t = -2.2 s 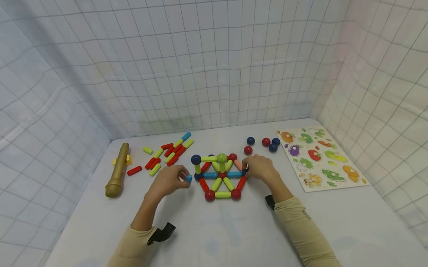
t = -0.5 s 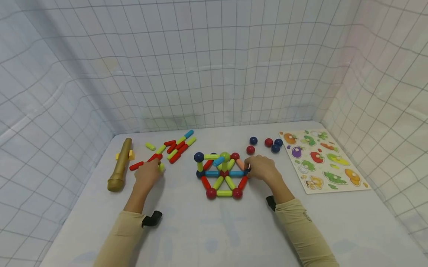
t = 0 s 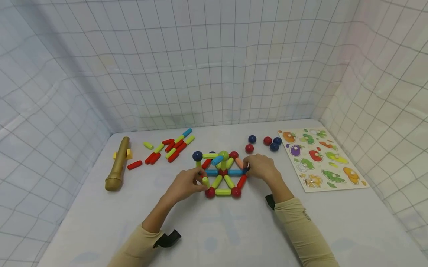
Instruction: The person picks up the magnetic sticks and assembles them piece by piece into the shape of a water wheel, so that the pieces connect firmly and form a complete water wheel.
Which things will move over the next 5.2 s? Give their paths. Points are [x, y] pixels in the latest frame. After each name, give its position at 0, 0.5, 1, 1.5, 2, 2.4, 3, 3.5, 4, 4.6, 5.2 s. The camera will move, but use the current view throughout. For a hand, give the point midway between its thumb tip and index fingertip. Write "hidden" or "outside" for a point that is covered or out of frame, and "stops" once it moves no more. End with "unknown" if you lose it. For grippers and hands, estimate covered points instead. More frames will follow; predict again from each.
lime green magnetic stick: [205, 182] [207, 183] [193, 166] stops
red magnetic ball: [249, 148] [249, 148] [248, 149] [242, 139] [200, 154] [197, 159] [198, 163] [198, 151] stops
red magnetic stick: [173, 157] [173, 157] [173, 157] [173, 157] [173, 157] [173, 157] [173, 157] [173, 157] [173, 159] [174, 162] [210, 164]
left hand: [200, 184] [202, 191] [194, 180] [192, 177] [192, 176] [193, 176] [195, 177] [194, 176] [179, 159] [169, 163] [204, 166]
right hand: [239, 173] [239, 174] [240, 152] [234, 141] [193, 156] [191, 162] [199, 161] [238, 164] [236, 183] stops

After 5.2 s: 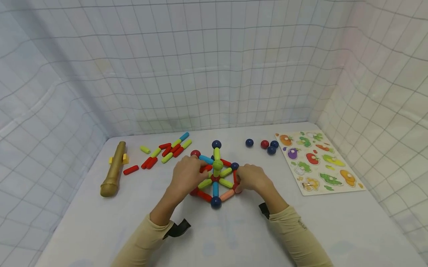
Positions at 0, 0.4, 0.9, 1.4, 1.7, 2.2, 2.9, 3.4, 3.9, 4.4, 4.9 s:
red magnetic stick: [130, 170] [130, 170] [135, 167] [144, 172] [180, 183] [192, 182] [188, 182] [185, 179] stops
dark blue magnetic ball: [272, 150] [272, 150] [272, 150] [272, 150] [272, 150] [272, 150] [268, 149] [268, 148] [227, 146] [189, 173] [186, 174]
left hand: [200, 170] [194, 167] [127, 165] [141, 175] [174, 182] [188, 183] [190, 187] stops
right hand: [231, 189] [230, 189] [231, 190] [231, 190] [231, 189] [231, 189] [259, 149] [262, 150] [226, 147] [190, 173] [188, 176]

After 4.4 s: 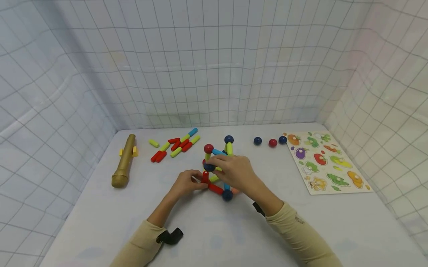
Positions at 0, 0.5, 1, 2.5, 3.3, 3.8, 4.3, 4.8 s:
dark blue magnetic ball: [209, 167] [206, 168] [214, 153] stops
red magnetic stick: [161, 156] [161, 156] [161, 156] [164, 154] [202, 168] [216, 170] stops
left hand: [199, 181] [200, 181] [199, 182] [158, 155] [196, 171] [210, 171] [154, 151] [154, 154]

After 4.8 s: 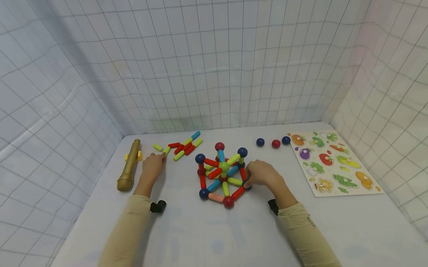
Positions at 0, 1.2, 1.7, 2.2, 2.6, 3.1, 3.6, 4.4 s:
red magnetic stick: [163, 156] [204, 184] [198, 180] stops
red magnetic ball: [276, 144] [276, 144] [276, 144] [274, 143] [258, 133] [195, 171] stops
left hand: [157, 158] [198, 189] [195, 184] stops

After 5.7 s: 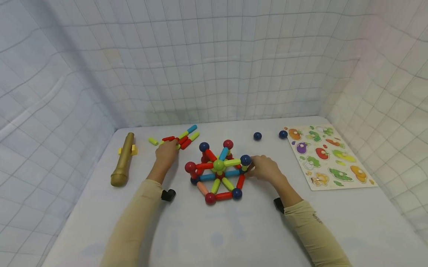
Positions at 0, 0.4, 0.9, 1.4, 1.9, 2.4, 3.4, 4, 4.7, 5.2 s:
magnetic stick-and-ball wheel structure: [219, 172] [219, 173] [219, 172] [219, 172] [219, 172] [225, 172] [227, 165] stops
lime green magnetic stick: [178, 146] [175, 148] [194, 153] [200, 156] [202, 157] [211, 168] stops
red magnetic stick: [186, 144] [186, 144] [186, 144] [186, 144] [186, 144] [186, 144] [177, 149] [202, 140] [206, 150] [210, 152]
lime green magnetic stick: [194, 136] [194, 136] [194, 136] [194, 136] [194, 136] [194, 136] [185, 147] hidden hidden hidden
left hand: [170, 148] [171, 147] [186, 149] [192, 153] [191, 153] [169, 152] [174, 149] [195, 137] [201, 152] [203, 153]
right hand: [239, 171] [239, 171] [240, 172] [240, 172] [232, 194] [239, 186] [244, 167] [245, 167] [243, 164] [242, 172]

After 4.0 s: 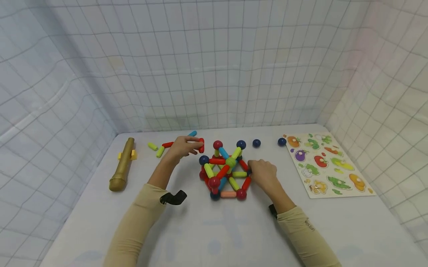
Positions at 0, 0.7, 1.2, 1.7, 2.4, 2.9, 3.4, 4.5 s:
magnetic stick-and-ball wheel structure: [227, 171] [226, 172] [225, 172] [227, 171] [232, 167] [230, 168] [230, 171] [224, 180]
red magnetic stick: [201, 145] [205, 156] [209, 157] [215, 162] stops
lime green magnetic stick: hidden hidden hidden [183, 154] [205, 138] [213, 145] [215, 151] [196, 170]
left hand: [194, 142] [200, 157] [202, 159] [177, 150] [198, 139] [206, 146] [206, 154] [188, 159]
right hand: [244, 173] [242, 170] [241, 178] [242, 189] [249, 174] [249, 173] [247, 171] [243, 178]

